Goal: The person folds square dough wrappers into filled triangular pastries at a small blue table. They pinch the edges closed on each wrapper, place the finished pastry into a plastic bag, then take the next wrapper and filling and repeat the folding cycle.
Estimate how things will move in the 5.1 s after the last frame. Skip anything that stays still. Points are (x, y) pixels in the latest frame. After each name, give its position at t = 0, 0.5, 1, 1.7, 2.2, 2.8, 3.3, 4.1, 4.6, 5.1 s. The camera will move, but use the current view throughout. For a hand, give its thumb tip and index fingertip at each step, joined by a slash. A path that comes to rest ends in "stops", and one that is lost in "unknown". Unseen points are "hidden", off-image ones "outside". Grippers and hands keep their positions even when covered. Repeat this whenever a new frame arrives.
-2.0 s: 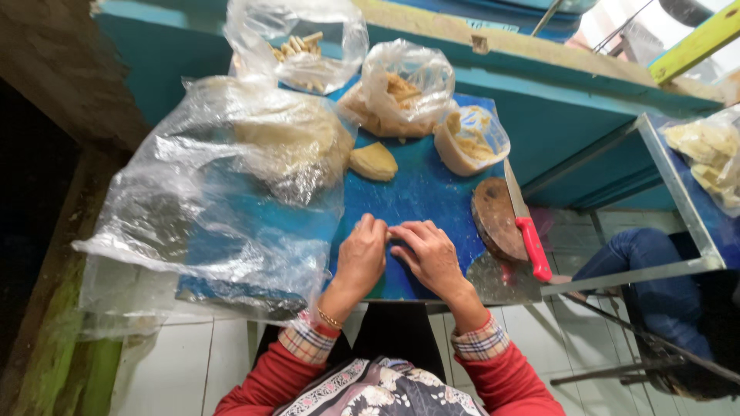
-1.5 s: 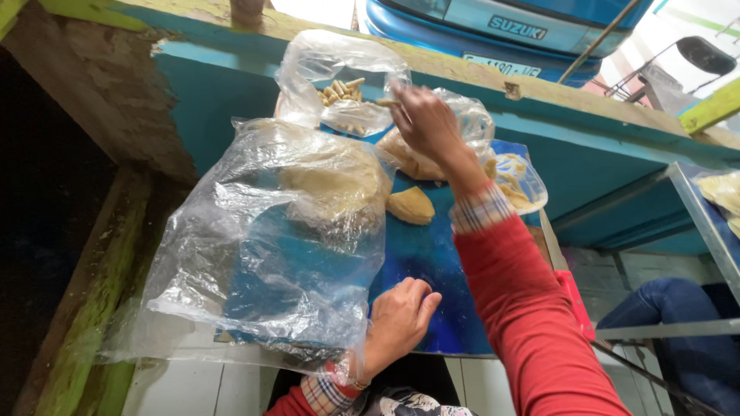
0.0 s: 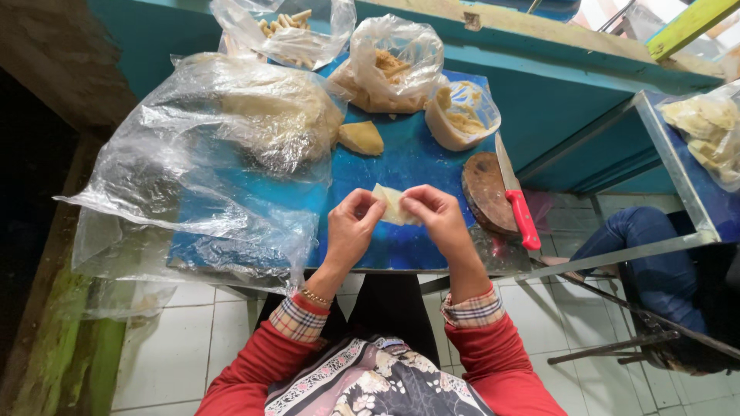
pale thin dough wrapper: (395, 208) (359, 227) (394, 220) (392, 214) stops
left hand: (383, 201)/(379, 204) (355, 224)/(356, 226) (391, 225)/(378, 216) (371, 207)/(373, 200) (382, 211)/(379, 209) stops
right hand: (408, 198)/(405, 196) (399, 208)/(388, 197) (406, 217)/(405, 211) (400, 201)/(406, 187) (458, 144)/(460, 133) (460, 141)/(460, 127) (413, 203)/(391, 186) (419, 174)/(398, 160) (453, 150)/(447, 122) (441, 110)/(442, 92)

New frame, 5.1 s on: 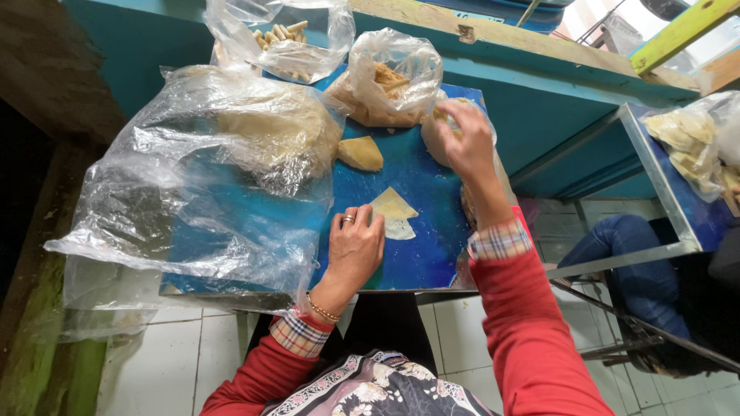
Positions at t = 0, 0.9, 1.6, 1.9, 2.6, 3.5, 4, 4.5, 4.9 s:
small plastic spoon: (395, 86) (404, 82) (410, 88) (410, 90) (416, 171) (423, 197) hidden hidden hidden
left hand: (380, 226)/(377, 225) (382, 236)/(379, 220) (382, 233)/(378, 222) (382, 231)/(378, 222) (378, 228)/(377, 218) (367, 224)/(367, 211) (370, 229)/(367, 220) (373, 221)/(369, 218) (378, 221)/(377, 215)
right hand: (438, 124)/(439, 106) (421, 73)/(422, 77) (430, 78)/(429, 80) (430, 78)/(428, 79) (445, 172)/(439, 172) (453, 193)/(446, 194) (398, 82)/(402, 79) (407, 234)/(414, 229) (394, 222)/(404, 215)

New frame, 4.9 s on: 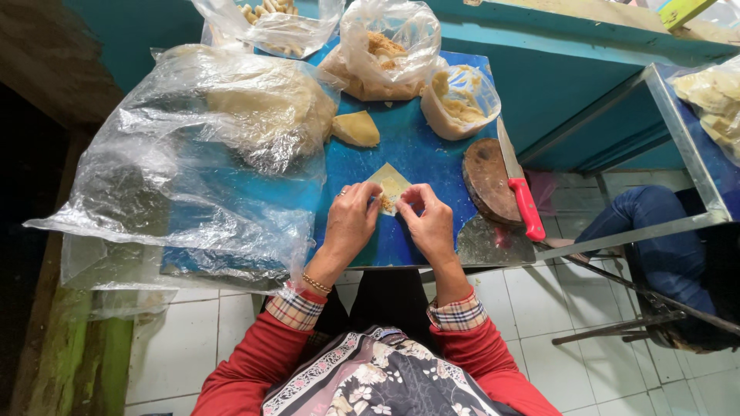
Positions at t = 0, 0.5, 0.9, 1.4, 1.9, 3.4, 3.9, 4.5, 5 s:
pale thin dough wrapper: (388, 205) (382, 203) (385, 208) (386, 220) (384, 217) (389, 237) (392, 233) (389, 230) (389, 212)
left hand: (379, 199)/(377, 193) (376, 212)/(379, 193) (380, 204)/(380, 199) (381, 212)/(376, 212) (380, 220)/(377, 218) (374, 186)/(376, 178) (384, 242)/(383, 240) (387, 235)/(383, 224) (385, 211)/(383, 215)
right hand: (397, 200)/(406, 193) (385, 219)/(385, 202) (390, 210)/(390, 205) (389, 216)/(393, 213) (387, 218)/(391, 214) (390, 240)/(394, 238) (393, 249)/(398, 242) (401, 243)/(397, 232) (397, 216)/(399, 205)

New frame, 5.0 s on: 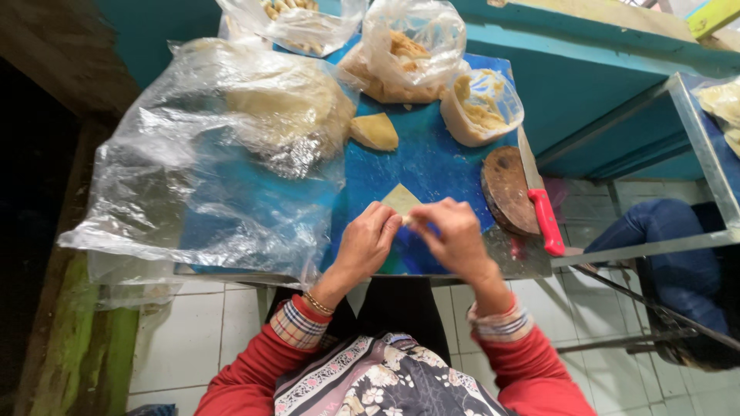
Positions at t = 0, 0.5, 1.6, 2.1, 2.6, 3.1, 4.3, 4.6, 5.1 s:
small plastic spoon: hidden hidden hidden hidden hidden hidden (418, 196) (418, 195) (450, 97)
left hand: (399, 216)/(397, 219) (408, 236)/(407, 224) (393, 223)/(392, 208) (394, 220)/(392, 209) (397, 225)/(394, 209) (398, 234)/(394, 220) (388, 210)/(401, 195) (385, 211)/(397, 197) (386, 210)/(386, 207)
right hand: (412, 221)/(414, 210) outside (426, 197)/(395, 177) (459, 156)/(442, 141) (455, 93)/(462, 73) (409, 45)/(406, 44) (432, 194)/(433, 190) (434, 191)/(435, 189) (475, 97)/(471, 101)

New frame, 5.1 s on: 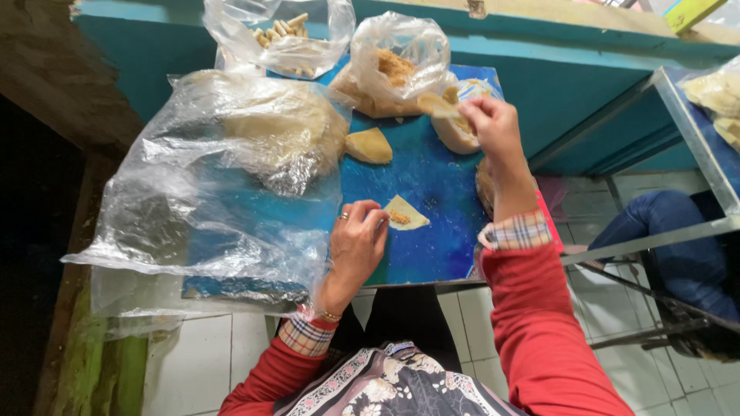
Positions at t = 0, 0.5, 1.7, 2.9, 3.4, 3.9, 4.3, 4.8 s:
yellowish triangular dough wrapper: (405, 215) (405, 215) (399, 212) (392, 201) (401, 218) (402, 214) (397, 211) (393, 204)
small plastic spoon: (439, 107) (398, 75) stops
left hand: (385, 221)/(384, 218) (383, 221)/(376, 218) (392, 225)/(391, 218) (386, 202)/(385, 200) (393, 221)/(392, 225) (395, 218)/(393, 219) (390, 213)/(389, 212) (376, 199)/(379, 185)
right hand: (464, 106)/(460, 110) (413, 104)/(416, 89) (401, 230)/(403, 210) (394, 211)/(394, 207) (402, 218)/(403, 213) (404, 217)/(406, 212) (402, 215)/(404, 210) (400, 226)/(398, 201)

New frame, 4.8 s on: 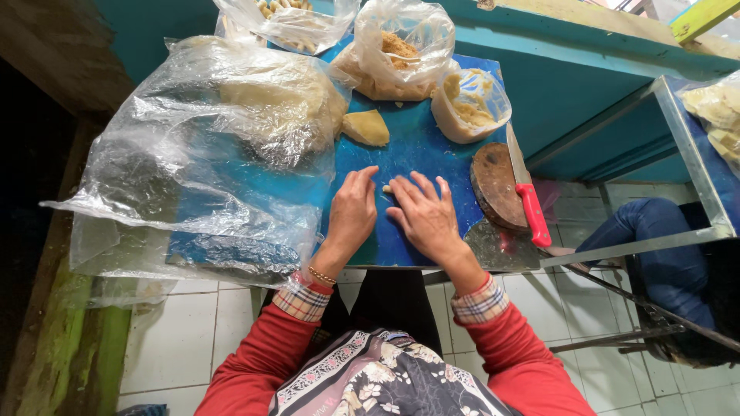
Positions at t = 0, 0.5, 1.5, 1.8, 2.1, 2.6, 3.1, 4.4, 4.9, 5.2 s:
yellowish triangular dough wrapper: (387, 188) (358, 16) hidden hidden hidden hidden hidden hidden hidden hidden
yellowish angular dough wrapper: hidden hidden (377, 107) (412, 108) (385, 205) (394, 210) stops
left hand: (371, 183)/(374, 169) (381, 199)/(387, 187) (376, 192)/(382, 185) (370, 185)/(375, 177) (369, 190)/(374, 184) (373, 214)/(375, 211) (371, 214)/(374, 210) (374, 222)/(378, 214) (379, 231)/(379, 222) (381, 233)/(378, 226)
right hand: (392, 211)/(393, 187) (361, 10)/(359, 8) (384, 100)/(379, 103) (427, 93)/(410, 97) (404, 216)/(392, 205) (472, 135)/(476, 115) (464, 128)/(464, 120) (473, 141)/(475, 121) (409, 69)/(415, 59) (396, 46)/(399, 48)

